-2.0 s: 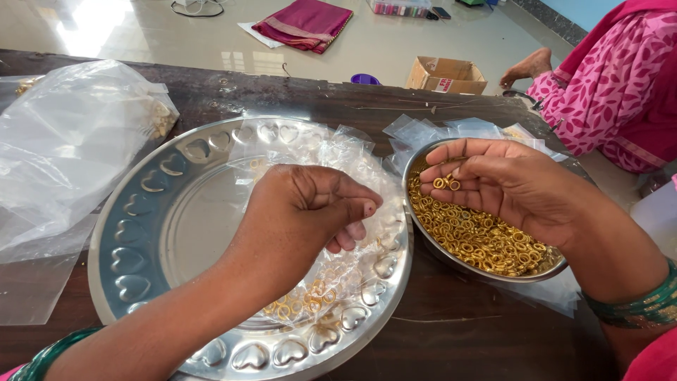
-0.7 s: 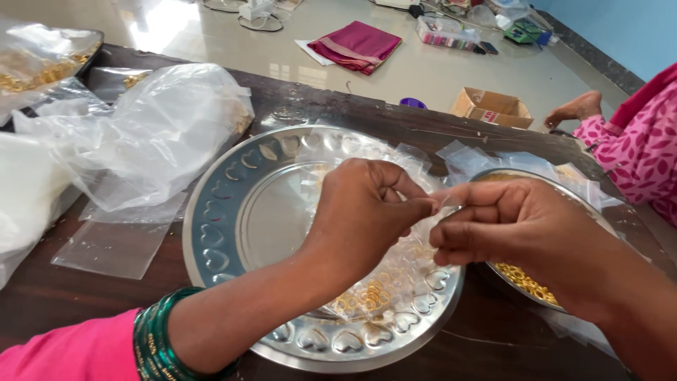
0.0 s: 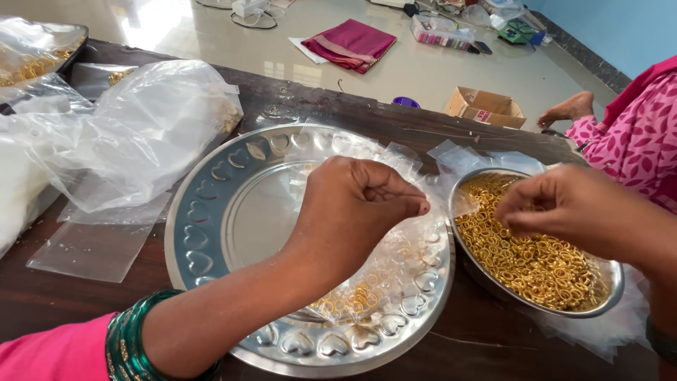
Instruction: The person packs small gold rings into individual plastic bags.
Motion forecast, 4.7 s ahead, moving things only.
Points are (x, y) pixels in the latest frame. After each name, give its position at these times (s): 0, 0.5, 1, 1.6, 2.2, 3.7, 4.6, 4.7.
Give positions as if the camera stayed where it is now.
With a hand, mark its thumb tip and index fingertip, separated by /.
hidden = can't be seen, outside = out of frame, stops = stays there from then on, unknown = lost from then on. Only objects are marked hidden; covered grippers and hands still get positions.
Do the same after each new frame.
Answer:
small clear plastic bag: (442, 208) (429, 209) (429, 204) (433, 187) (452, 187) (356, 308) hidden hidden
small bunch of gold rings: hidden (496, 168) (474, 184) (444, 186) (451, 204) (358, 315) hidden hidden
bunch of clear packets of gold rings: (347, 300) (347, 300) (347, 300) (347, 300) (347, 300) (347, 300) (310, 292) (309, 285)
left hand: (419, 206)/(416, 207) (416, 204)/(412, 201) (419, 207)/(420, 207) (414, 199)/(423, 185) (425, 212)/(431, 177) (354, 123)/(370, 113) (318, 95)/(335, 85) (319, 100)/(337, 93)
right hand: (502, 212)/(500, 210) (500, 190)/(487, 185) (453, 205)/(438, 201) (479, 185)/(455, 172) (481, 186)/(467, 177) (381, 310)/(361, 299) outside/(275, 334) outside/(281, 300)

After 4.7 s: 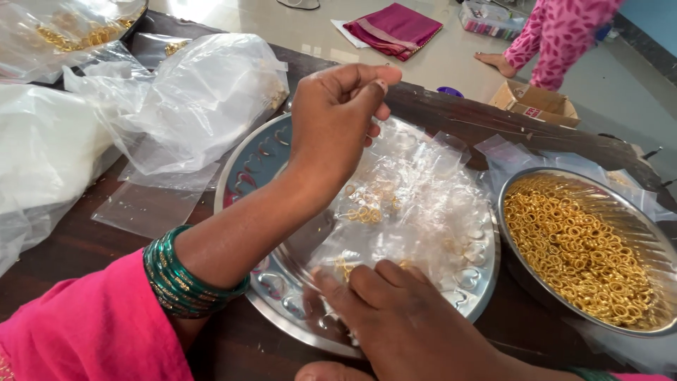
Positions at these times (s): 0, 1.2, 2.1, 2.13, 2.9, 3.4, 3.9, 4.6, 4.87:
small clear plastic bag: hidden hidden hidden hidden outside outside outside (512, 217) (510, 223)
bunch of clear packets of gold rings: (354, 267) (461, 242) (460, 245) (463, 246) (454, 257) stops
left hand: (379, 82)/(397, 76) (441, 247)/(439, 258) (438, 262)/(414, 281) (437, 265)/(413, 285) (484, 287)/(466, 305) (487, 280)/(471, 300) (503, 253)/(512, 245) (499, 232)/(494, 236) (506, 230)/(469, 235)
right hand: (316, 373)/(326, 278) (408, 333)/(403, 276) outside outside outside unknown

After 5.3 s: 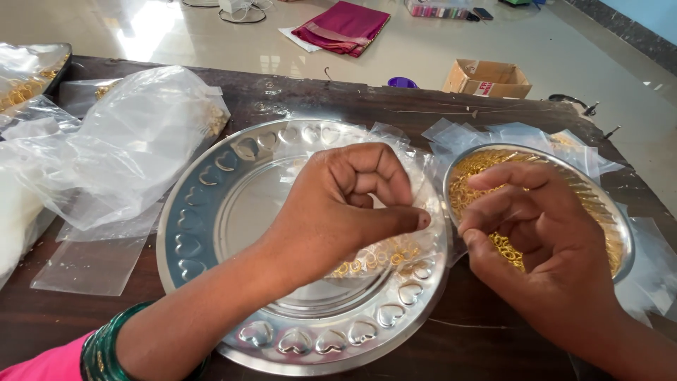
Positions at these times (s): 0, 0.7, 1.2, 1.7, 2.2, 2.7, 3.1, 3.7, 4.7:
small clear plastic bag: (439, 220) (428, 232) (466, 257) (446, 218) (421, 234) (421, 230) stops
small bunch of gold rings: hidden hidden hidden hidden hidden hidden (517, 192) hidden (505, 210)
left hand: (421, 222)/(410, 207) (418, 216)/(418, 218) (426, 235)/(445, 166) (432, 237)/(465, 205) (421, 221)/(418, 223) stops
right hand: (472, 245)/(483, 183) (457, 252)/(456, 214) (457, 259)/(452, 235) (465, 243)/(461, 241) (495, 232)/(503, 210) (488, 245)/(488, 233) (529, 177)/(515, 181) (515, 192)/(505, 191) (502, 235)/(480, 216)

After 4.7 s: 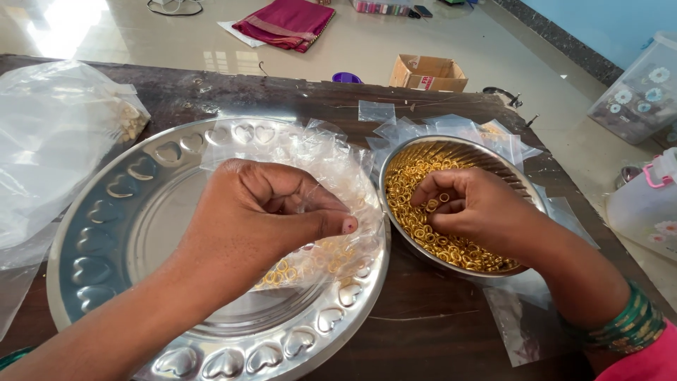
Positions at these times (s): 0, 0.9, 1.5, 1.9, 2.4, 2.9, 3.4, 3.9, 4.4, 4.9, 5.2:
small bunch of gold rings: (438, 200) hidden hidden (467, 177) (456, 188) (464, 193) hidden hidden hidden hidden hidden
right hand: (436, 224)/(416, 207) (430, 225)/(422, 211) (437, 202)/(429, 195) (478, 143)/(461, 152) (457, 157)/(439, 164) (444, 168)/(428, 176) (444, 212)/(429, 209) (440, 214)/(430, 212) (432, 214)/(428, 210) (428, 212)/(426, 208) (436, 203)/(429, 200)

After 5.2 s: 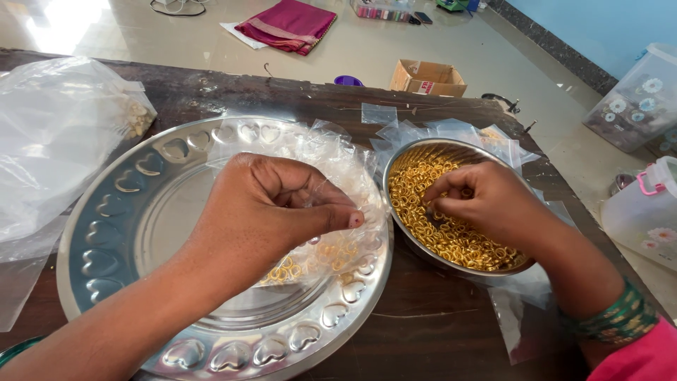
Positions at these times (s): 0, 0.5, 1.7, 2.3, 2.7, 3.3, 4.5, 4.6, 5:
small clear plastic bag: (351, 222) (332, 211) (352, 209) (345, 213) (354, 205) (353, 197) (356, 200) (355, 200) (352, 195)
small bunch of gold rings: hidden hidden (396, 147) (413, 150) (415, 150) (416, 143) (365, 203) (359, 205) (336, 215)
left hand: (351, 217)/(351, 216) (335, 198)/(342, 201) (354, 216)/(344, 210) (350, 206)/(348, 207) (344, 192)/(347, 198) (338, 187)/(333, 183) (349, 204)/(340, 197) (348, 203)/(343, 195) (338, 197)/(341, 190)
right hand: (438, 203)/(431, 200) (560, 117)/(544, 124) (370, 187)/(368, 184) (389, 180)/(363, 163) (391, 181)/(387, 186) (396, 163)/(391, 158) (366, 187)/(374, 178) (363, 180)/(369, 173) (355, 162)/(353, 153)

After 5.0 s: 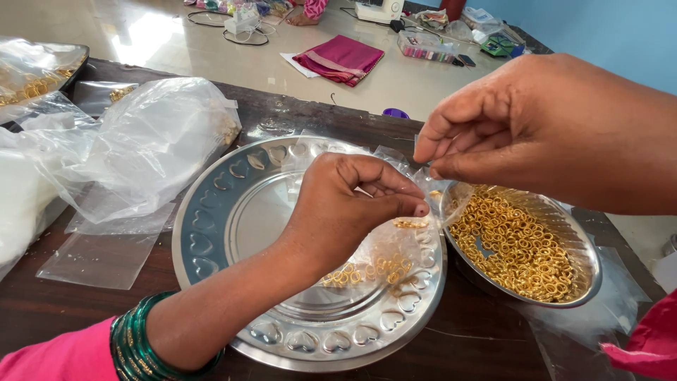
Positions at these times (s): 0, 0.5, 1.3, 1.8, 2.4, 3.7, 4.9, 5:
small clear plastic bag: (428, 206) (411, 198) (379, 232) (372, 257) hidden hidden hidden hidden
small bunch of gold rings: (413, 222) (405, 216) (372, 247) (377, 270) hidden hidden hidden hidden
small clear plastic bag: (426, 142) (426, 142) (426, 142) (426, 142) (426, 140) (422, 190) (431, 208) (433, 208)
left hand: (418, 206)/(420, 201) (413, 188)/(416, 187) (374, 132)/(367, 108) (367, 135)/(363, 113) (374, 143)/(374, 119) (415, 213)/(421, 201) (407, 199)/(416, 196) (406, 200)/(415, 195)
right hand: (438, 178)/(433, 171) (436, 199)/(415, 140) (418, 217)/(391, 204) (400, 230)/(385, 204) (419, 149)/(412, 139) (452, 206)/(446, 160) (496, 178)/(490, 189) (489, 185)/(487, 193)

